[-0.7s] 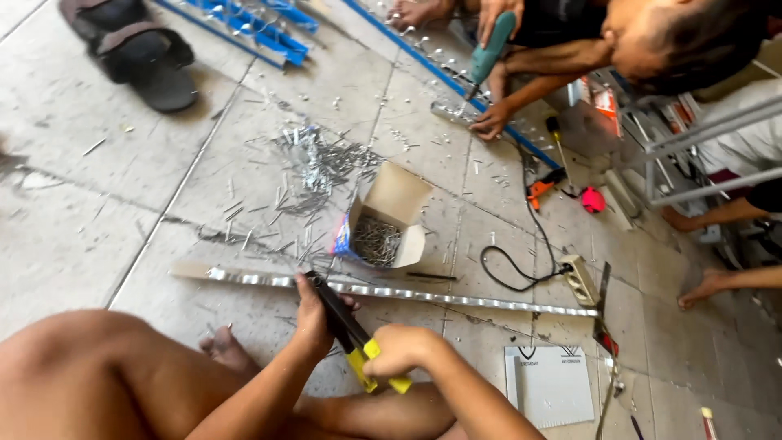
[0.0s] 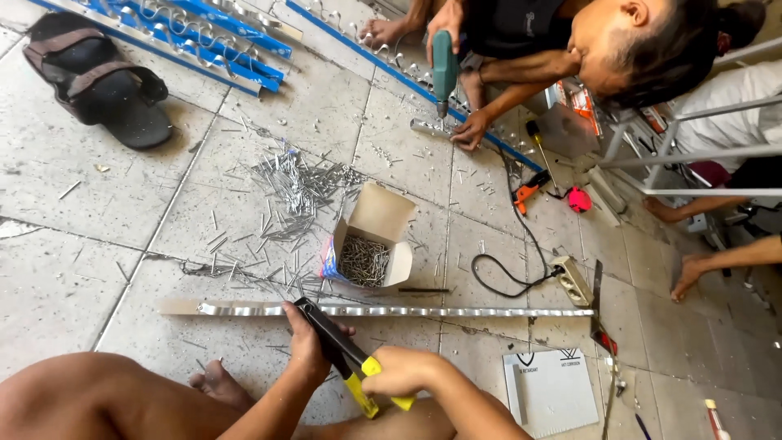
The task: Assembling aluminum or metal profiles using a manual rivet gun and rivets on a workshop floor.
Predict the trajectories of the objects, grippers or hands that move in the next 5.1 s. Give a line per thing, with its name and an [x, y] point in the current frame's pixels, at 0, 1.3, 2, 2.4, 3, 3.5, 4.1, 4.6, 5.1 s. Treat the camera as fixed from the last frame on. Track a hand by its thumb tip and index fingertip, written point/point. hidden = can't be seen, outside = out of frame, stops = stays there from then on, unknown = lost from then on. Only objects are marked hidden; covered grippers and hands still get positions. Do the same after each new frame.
black hand rivet gun with yellow grips: [342, 350] [319, 330] [303, 303] [317, 298] [330, 361] [309, 345] [304, 335] [303, 304] [324, 316]
left hand: [276, 305]/[329, 317] [271, 294]/[314, 306] [300, 300]/[296, 306] [320, 295]/[309, 293] [314, 316]/[309, 291] [301, 351]/[298, 334] [316, 345]/[305, 327] [301, 286]/[301, 307] [339, 290]/[329, 302]
right hand: [367, 392]/[377, 394] [332, 383]/[345, 379] [347, 257]/[342, 253] [339, 253]/[337, 252] [318, 288]/[318, 281] [356, 308]/[352, 298] [359, 300]/[354, 291] [391, 349]/[358, 320] [328, 381]/[316, 355]

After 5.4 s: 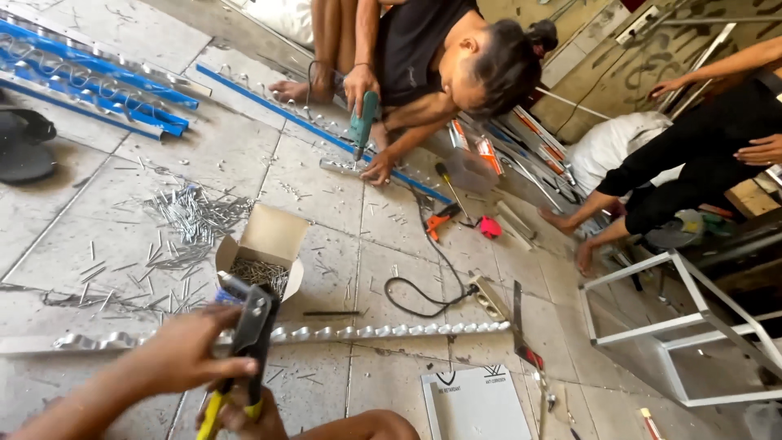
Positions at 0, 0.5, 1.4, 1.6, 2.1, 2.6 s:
black hand rivet gun with yellow grips: [247, 354] [276, 366] [235, 374] [231, 383] [224, 379] [222, 370]
left hand: [258, 364]/[253, 329] [159, 349]/[156, 343] [180, 354]/[183, 339] [174, 351]/[173, 336] [176, 348]/[168, 336] [183, 337]/[147, 335]
right hand: [226, 411]/[217, 381] [288, 374]/[262, 397] [240, 383]/[241, 402] [235, 390]/[242, 409] [214, 387]/[242, 402] [221, 374]/[249, 411]

